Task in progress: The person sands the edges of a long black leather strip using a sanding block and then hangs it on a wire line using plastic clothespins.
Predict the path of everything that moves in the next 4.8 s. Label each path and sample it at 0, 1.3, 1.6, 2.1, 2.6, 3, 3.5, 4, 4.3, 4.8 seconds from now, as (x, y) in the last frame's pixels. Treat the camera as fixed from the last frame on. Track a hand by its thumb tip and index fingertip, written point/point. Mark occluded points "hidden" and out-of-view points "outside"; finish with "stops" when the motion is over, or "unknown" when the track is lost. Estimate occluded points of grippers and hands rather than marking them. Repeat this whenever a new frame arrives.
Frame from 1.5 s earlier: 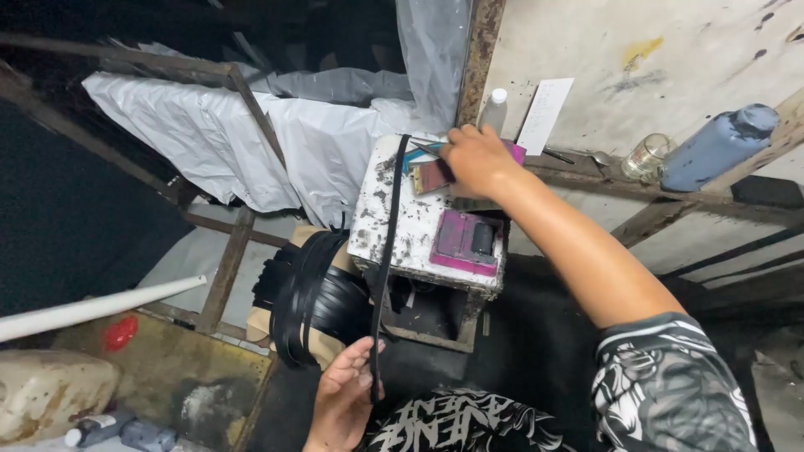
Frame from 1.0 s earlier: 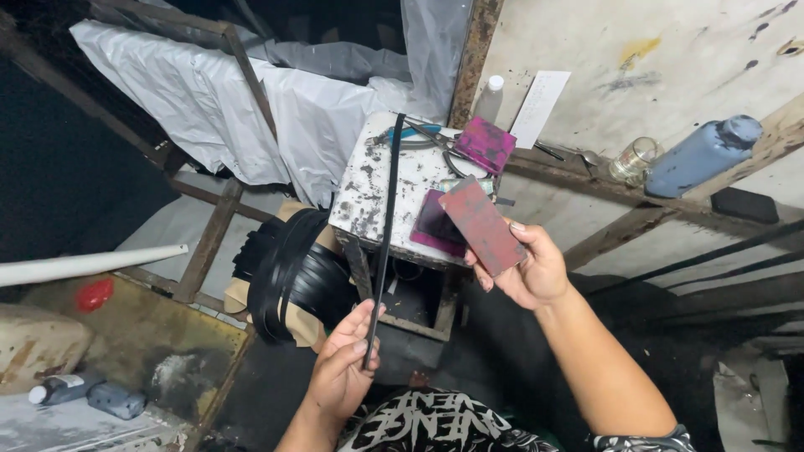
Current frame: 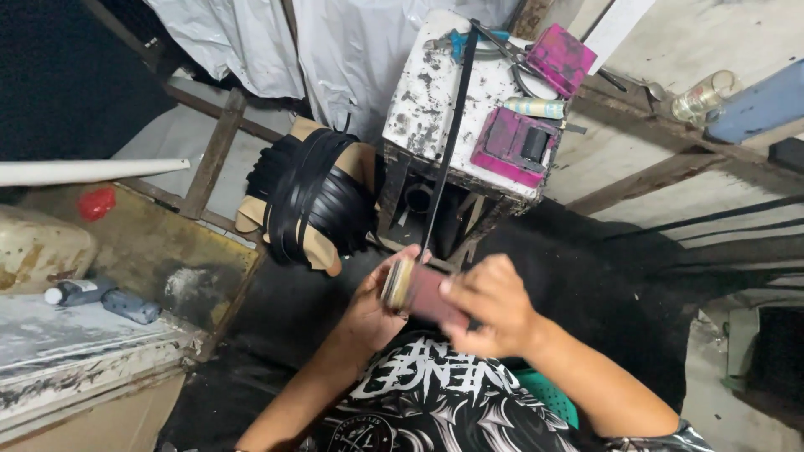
long black leather strip: (440, 186) (443, 185) (444, 187) (443, 194) (442, 199) (434, 208) (431, 215) (422, 233) (421, 244) (417, 237)
reddish-brown sanding block: (427, 293) (454, 238) (459, 227) (442, 259) (423, 302) (447, 254) (430, 292) (456, 226) (458, 229) (431, 272)
left hand: (397, 273)/(419, 250) (411, 284)/(419, 257) (406, 290)/(419, 247) (400, 305)/(410, 278) (384, 276)/(409, 267) (401, 288)/(404, 274) (394, 291)/(416, 251) (408, 273)/(419, 234) (404, 282)/(417, 238) (395, 289)/(400, 263)
right hand: (447, 324)/(440, 289) (468, 270)/(467, 235) (468, 258)/(469, 224) (458, 287)/(455, 254) (447, 323)/(435, 296) (465, 277)/(460, 249) (449, 310)/(440, 282) (463, 255)/(467, 220) (466, 256)/(469, 224) (449, 297)/(442, 268)

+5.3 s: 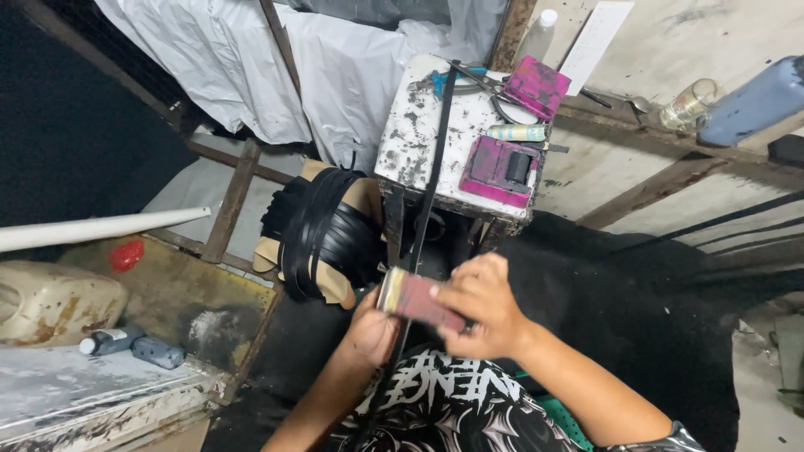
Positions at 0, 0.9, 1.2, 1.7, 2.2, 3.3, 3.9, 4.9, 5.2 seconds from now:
long black leather strip: (404, 324) (408, 307) (407, 314) (393, 337) (405, 323) (385, 336) (383, 339) (393, 331) (379, 330)
reddish-brown sanding block: (423, 301) (444, 258) (451, 249) (426, 315) (442, 272) (425, 304) (426, 308) (430, 284) (425, 299)
left hand: (406, 305)/(403, 274) (401, 318)/(416, 275) (401, 326)/(416, 282) (407, 293)/(415, 278) (403, 317)/(419, 282) (407, 281)/(417, 257) (407, 280)/(415, 268) (400, 312)/(411, 281) (404, 294)/(406, 261)
right hand: (440, 330)/(432, 296) (462, 283)/(458, 257) (467, 272)/(465, 246) (448, 332)/(435, 304) (459, 295)/(454, 267) (445, 329)/(432, 295) (440, 328)/(425, 298) (455, 301)/(441, 277) (439, 320)/(430, 291)

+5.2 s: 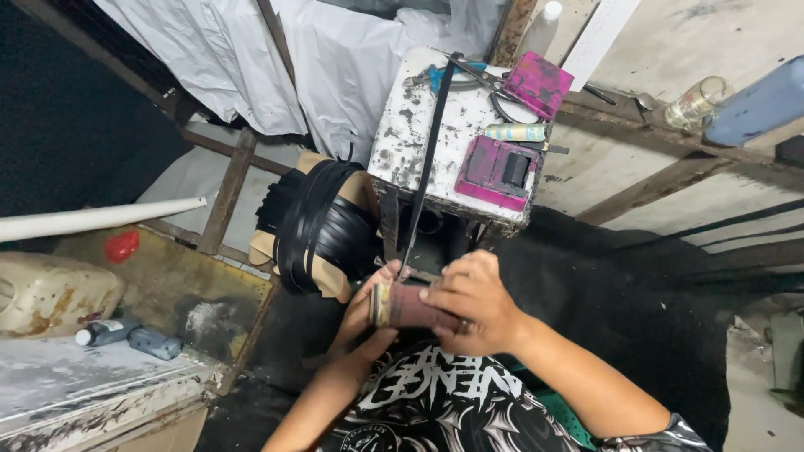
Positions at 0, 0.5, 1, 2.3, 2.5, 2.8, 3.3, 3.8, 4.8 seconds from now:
long black leather strip: (371, 334) (384, 328) (378, 332) (386, 328) (381, 327) (386, 324) (389, 317) stops
reddish-brown sanding block: (416, 308) (432, 265) (426, 276) (441, 250) (417, 306) (426, 292) (425, 287) (441, 258) (437, 255)
left hand: (396, 297)/(400, 263) (392, 312)/(403, 282) (394, 301)/(397, 282) (396, 305)/(407, 260) (392, 307)/(406, 270) (391, 310)/(401, 285) (394, 300)/(398, 273) (393, 314)/(406, 266) (396, 305)/(408, 269)
right hand: (430, 330)/(422, 299) (446, 295)/(440, 261) (443, 303)/(437, 273) (450, 277)/(451, 244) (435, 318)/(430, 289) (441, 315)/(435, 287) (440, 317)/(434, 282) (449, 285)/(449, 253) (449, 284)/(448, 251)

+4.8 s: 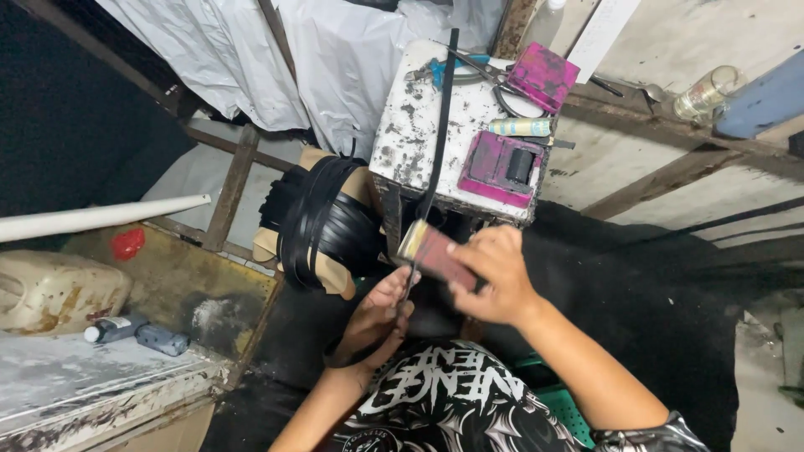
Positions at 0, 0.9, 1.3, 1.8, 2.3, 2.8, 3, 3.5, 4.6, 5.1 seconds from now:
long black leather strip: (397, 316) (393, 305) (389, 315) (393, 308) (387, 321) (386, 313) (381, 320) stops
reddish-brown sanding block: (440, 255) (447, 241) (425, 282) (435, 257) (422, 291) (431, 259) (420, 292) (440, 246) (421, 297) (437, 263)
left hand: (399, 305)/(411, 269) (401, 289)/(411, 252) (394, 301)/(400, 271) (398, 294)/(406, 269) (398, 302)/(402, 260) (401, 285)/(398, 273) (401, 285)/(407, 247) (399, 301)/(407, 254) (395, 299)/(404, 257) (399, 295)/(407, 269)
right hand: (452, 284)/(450, 251) (454, 266)/(457, 236) (441, 311)/(433, 277) (446, 283)/(442, 250) (436, 317)/(431, 286) (440, 284)/(441, 251) (432, 313)/(426, 283) (450, 274)/(449, 240) (436, 320)/(426, 289) (446, 287)/(446, 255)

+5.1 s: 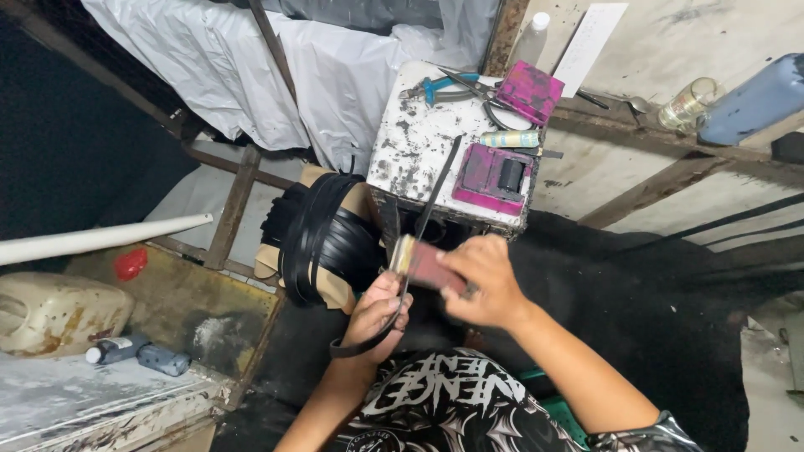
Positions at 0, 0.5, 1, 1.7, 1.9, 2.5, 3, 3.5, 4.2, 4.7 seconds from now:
reddish-brown sanding block: (432, 267) (421, 296) (442, 254) (441, 254) (420, 302) (412, 299) (440, 246) (415, 298) (414, 294) (434, 246)
left hand: (396, 302)/(404, 277) (397, 306)/(399, 269) (396, 312)/(406, 277) (398, 312)/(405, 265) (398, 311)/(403, 270) (405, 294)/(395, 282) (397, 307)/(404, 262) (396, 314)/(402, 270) (398, 280)/(406, 251) (400, 301)/(408, 260)
right hand: (442, 291)/(440, 260) (434, 321)/(427, 291) (451, 277)/(451, 249) (450, 277)/(449, 248) (432, 320)/(426, 296) (424, 319)/(419, 293) (449, 266)/(447, 240) (426, 316)/(420, 291) (426, 315)/(420, 288) (444, 270)/(443, 242)

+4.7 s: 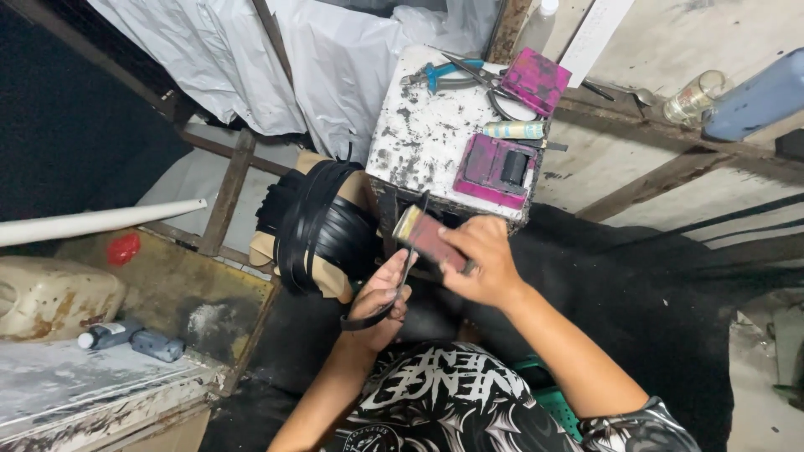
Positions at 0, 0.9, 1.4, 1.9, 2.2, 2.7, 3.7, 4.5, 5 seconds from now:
long black leather strip: (368, 323) (369, 333) (360, 340) (357, 339) (355, 347) (351, 352) (336, 366) (405, 279) (416, 265)
reddish-brown sanding block: (433, 240) (436, 248) (412, 301) (438, 248) (440, 245) (415, 302) (435, 115) stops
left hand: (397, 295)/(406, 252) (398, 296)/(410, 264) (394, 299)/(407, 256) (397, 296)/(407, 265) (396, 305)/(410, 261) (396, 305)/(414, 254) (381, 308)/(383, 272) (424, 346)/(438, 324) (403, 264)/(419, 253)
right hand: (442, 264)/(442, 235) (447, 276)/(445, 243) (429, 319)/(421, 295) (450, 278)/(450, 246) (453, 275)/(452, 242) (435, 319)/(426, 294) (432, 141)/(437, 116) (448, 235)/(445, 207) (441, 244)/(437, 223)

